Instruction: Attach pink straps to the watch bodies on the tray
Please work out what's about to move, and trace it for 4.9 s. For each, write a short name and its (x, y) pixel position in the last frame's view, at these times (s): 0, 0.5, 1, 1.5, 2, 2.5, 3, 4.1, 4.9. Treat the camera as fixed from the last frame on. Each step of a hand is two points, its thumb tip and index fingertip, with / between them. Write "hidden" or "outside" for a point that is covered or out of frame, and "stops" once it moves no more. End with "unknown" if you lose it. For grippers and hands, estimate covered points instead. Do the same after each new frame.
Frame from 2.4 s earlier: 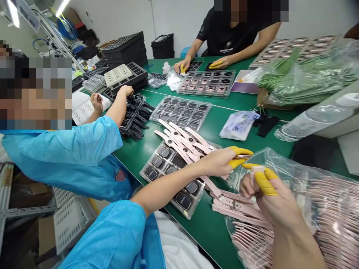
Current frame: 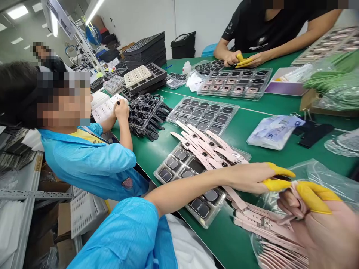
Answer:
pink smartwatch body: (282, 179) (289, 167) (266, 149) (287, 175) (294, 177) (283, 179) (280, 159) (225, 174) (225, 174)
pink perforated strap: (294, 189) (323, 210) (289, 183) (290, 195) (295, 197) (271, 186) (264, 152) (220, 161) (220, 161)
pink buckle strap: (287, 218) (282, 199) (314, 187) (294, 192) (298, 192) (293, 192) (297, 178) (235, 192) (235, 192)
left hand: (286, 185)/(298, 184) (293, 172)/(287, 169) (271, 154)/(269, 147) (265, 174)/(305, 178) (283, 178)/(313, 180) (278, 184)/(296, 184) (259, 158)/(285, 152) (194, 153)/(191, 154) (180, 153)/(181, 150)
right hand: (293, 182)/(297, 199) (299, 180)/(288, 192) (300, 178)/(298, 183) (291, 180)/(289, 186) (299, 180)/(299, 189) (288, 181)/(292, 196) (294, 185)/(283, 183) (261, 202)/(265, 197) (272, 206)/(280, 211)

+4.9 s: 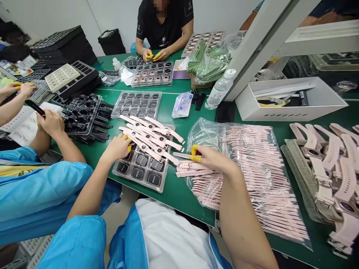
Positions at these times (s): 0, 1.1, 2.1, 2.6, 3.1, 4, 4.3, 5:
pink smartwatch body: (130, 146) (185, 129) (189, 138) (187, 138) (184, 133) (160, 123) (150, 119) (185, 138)
pink perforated strap: (183, 155) (202, 146) (192, 141) (189, 145) (184, 142) (176, 136) (167, 134) (182, 153)
left hand: (130, 147)/(131, 145) (186, 136)/(189, 129) (186, 140)/(194, 135) (185, 144)/(190, 141) (188, 137)/(186, 133) (171, 118)/(162, 120) (160, 116)/(156, 117) (180, 142)/(193, 136)
right hand: (191, 157)/(195, 158) (203, 136)/(199, 144) (190, 137)/(194, 147) (185, 138)/(192, 150) unknown

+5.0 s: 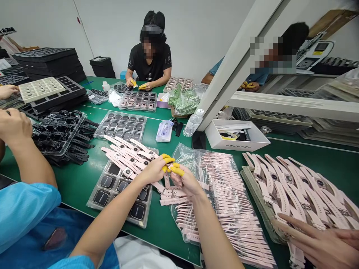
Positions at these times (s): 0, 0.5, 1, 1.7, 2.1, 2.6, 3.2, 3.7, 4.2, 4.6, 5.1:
right hand: (169, 166)/(171, 170) (170, 165)/(172, 170) (170, 165)/(171, 169) (172, 165)/(177, 171) stops

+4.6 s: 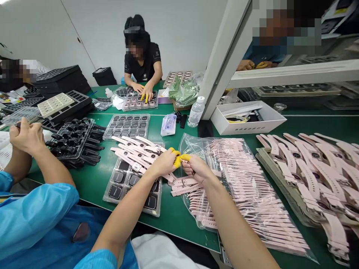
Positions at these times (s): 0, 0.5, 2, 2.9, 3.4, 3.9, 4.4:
pink smartwatch body: (177, 157) (177, 157) (180, 155) (177, 150) (161, 143) (152, 148) (152, 148)
pink perforated strap: hidden hidden (175, 172) (173, 167) (147, 140) (142, 139) (142, 139)
pink buckle strap: (185, 162) (184, 162) (184, 160) (183, 156) (171, 151) (166, 152) (166, 152)
left hand: (176, 160)/(180, 157) (176, 159)/(181, 155) (176, 157)/(184, 153) (177, 152)/(184, 146) (151, 144)/(155, 142) (121, 165)/(119, 166) (116, 157)/(116, 157)
right hand: (178, 159)/(184, 161) (178, 156)/(186, 161) (178, 156)/(187, 164) (181, 150)/(184, 155) (177, 154)/(176, 160) (191, 165)/(195, 162) (189, 151)/(189, 153)

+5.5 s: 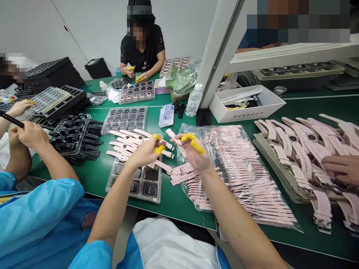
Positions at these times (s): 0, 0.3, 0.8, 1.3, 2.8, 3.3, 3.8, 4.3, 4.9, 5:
pink smartwatch body: (160, 143) (167, 137) (170, 142) (171, 144) (171, 148) (165, 139) (144, 134) (172, 146) stops
pink perforated strap: (177, 143) (172, 148) (173, 149) (175, 150) (176, 154) (177, 159) (161, 147) (171, 162) (170, 165) (170, 165)
pink buckle strap: (179, 137) hidden hidden hidden hidden (171, 157) (177, 150) stops
left hand: (161, 149)/(160, 148) (168, 141)/(168, 135) (164, 148)/(176, 138) (165, 148)/(177, 140) (171, 151)/(174, 148) (169, 141)/(167, 138) (149, 130)/(148, 131) (168, 149)/(179, 142) (172, 149)/(179, 143) (172, 152)/(178, 146)
right hand: (184, 140)/(182, 141) (167, 150)/(172, 142) (169, 145)/(171, 149) (171, 144)/(173, 149) (172, 148)/(177, 153) (171, 145)/(175, 156) (173, 143)/(176, 152) (169, 149)/(174, 154) (171, 146)/(180, 154) (171, 147)/(179, 155)

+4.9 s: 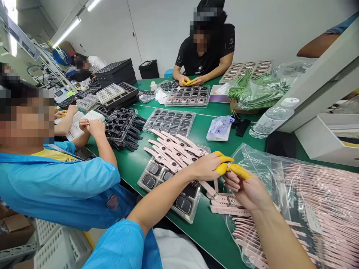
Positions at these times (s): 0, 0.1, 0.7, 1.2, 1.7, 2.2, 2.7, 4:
pink smartwatch body: (227, 164) (226, 165) (224, 166) (226, 164) (211, 150) (188, 186) stops
pink perforated strap: (216, 184) (214, 184) (212, 184) (212, 184) (196, 146) (173, 174) (176, 171) (176, 171)
pink buckle strap: (233, 170) (232, 172) (230, 172) (232, 171) (224, 161) (204, 198) stops
pink perforated strap: hidden hidden hidden hidden hidden hidden (233, 199) (250, 166)
left hand: (225, 167)/(235, 163) (223, 170)/(232, 166) (223, 169)/(231, 166) (224, 168)/(234, 162) (203, 148)/(208, 146) (176, 173)/(177, 177) (169, 175)/(169, 173) (173, 160)/(174, 157)
right hand: (228, 164)/(236, 177) (226, 165)/(235, 178) (224, 168)/(233, 177) (230, 165)/(233, 175) (228, 166)/(226, 171) (204, 202)/(203, 197) (225, 200)/(231, 197) (255, 170)/(261, 167)

